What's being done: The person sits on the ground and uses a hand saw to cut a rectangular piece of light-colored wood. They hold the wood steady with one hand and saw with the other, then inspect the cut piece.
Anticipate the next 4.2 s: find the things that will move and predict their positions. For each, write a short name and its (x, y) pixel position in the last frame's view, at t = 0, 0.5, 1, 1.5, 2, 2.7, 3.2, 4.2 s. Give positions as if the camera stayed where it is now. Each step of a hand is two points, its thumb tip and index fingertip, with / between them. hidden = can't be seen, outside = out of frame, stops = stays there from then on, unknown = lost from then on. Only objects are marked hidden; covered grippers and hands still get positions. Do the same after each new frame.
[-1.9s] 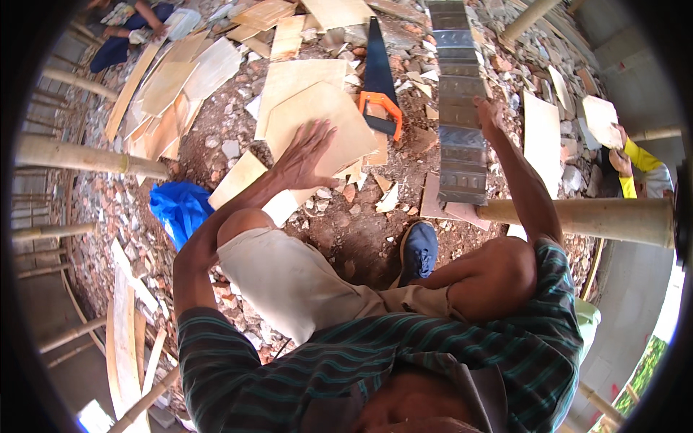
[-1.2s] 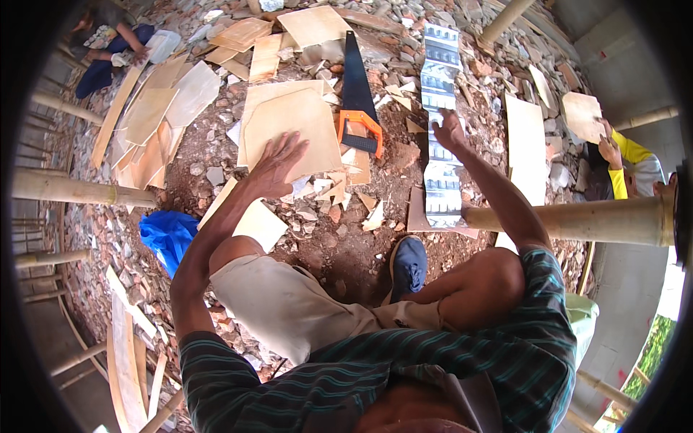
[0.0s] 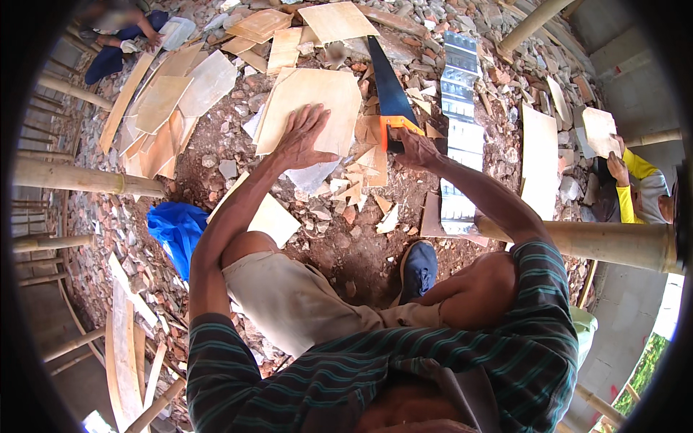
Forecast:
plywood panel with clipped corners: (313, 110) (314, 111) (321, 120) (328, 122) (358, 124) (352, 140) (325, 196) (325, 196)
rectangular plywood panel: (277, 92) (278, 94) (279, 96) (278, 108) (289, 117) (241, 106) (242, 99) (299, 121)
shiny ribbed metal strip: (461, 128) (461, 128) (461, 128) (461, 128) (461, 128) (461, 128) (461, 128) (383, 29)
left hand: (336, 158)/(327, 111) (282, 125)/(264, 120) (274, 127)/(276, 131) (276, 128)/(279, 129) (261, 136)/(263, 138) (209, 145)/(205, 148) (196, 142)/(198, 138) (261, 143)/(258, 141)
right hand: (399, 156)/(400, 137) (356, 131)/(355, 130) (367, 136)/(369, 138) (378, 144)/(379, 147) (402, 148)/(397, 146) (386, 162)/(383, 162) (410, 140)/(411, 137) (445, 62)/(441, 51)

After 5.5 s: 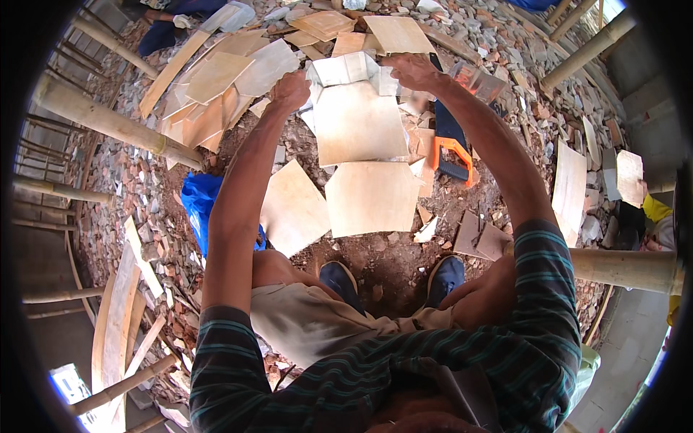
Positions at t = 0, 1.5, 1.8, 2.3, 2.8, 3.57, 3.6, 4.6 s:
shiny ribbed metal strip: (381, 76) (386, 76) (384, 75) (384, 77) (402, 58) (398, 48) (397, 49) (381, 78)
left hand: (310, 83)/(303, 80) (312, 83)/(305, 80) (312, 82)/(305, 80) (312, 83)/(305, 80) (321, 94)/(311, 73) (329, 140)/(325, 146) (329, 141)/(325, 147) (314, 92)/(301, 85)
right hand: (394, 73)/(383, 62) (397, 72)/(386, 63) (398, 74)/(389, 66) (398, 75)/(388, 68) (423, 68)/(414, 56) (429, 57)/(421, 44) (428, 56)/(419, 44) (400, 75)/(388, 64)

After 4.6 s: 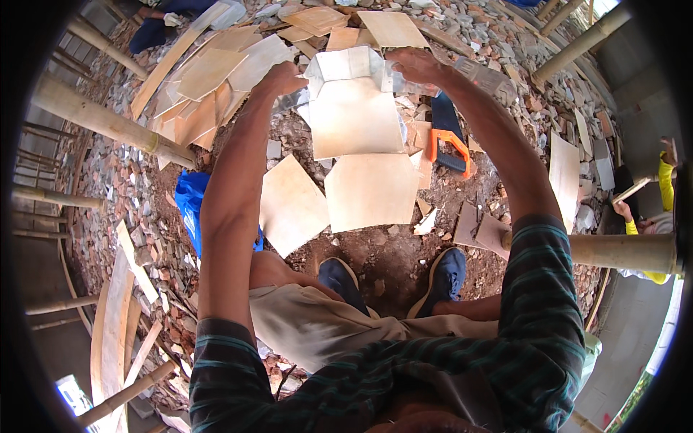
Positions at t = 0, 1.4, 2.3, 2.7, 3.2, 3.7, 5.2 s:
right hand: (397, 68)/(384, 57) (396, 67)/(386, 59) (394, 65)/(385, 58) (395, 66)/(389, 60) (393, 66)/(387, 60) (398, 69)/(387, 55) (446, 175)/(441, 171)

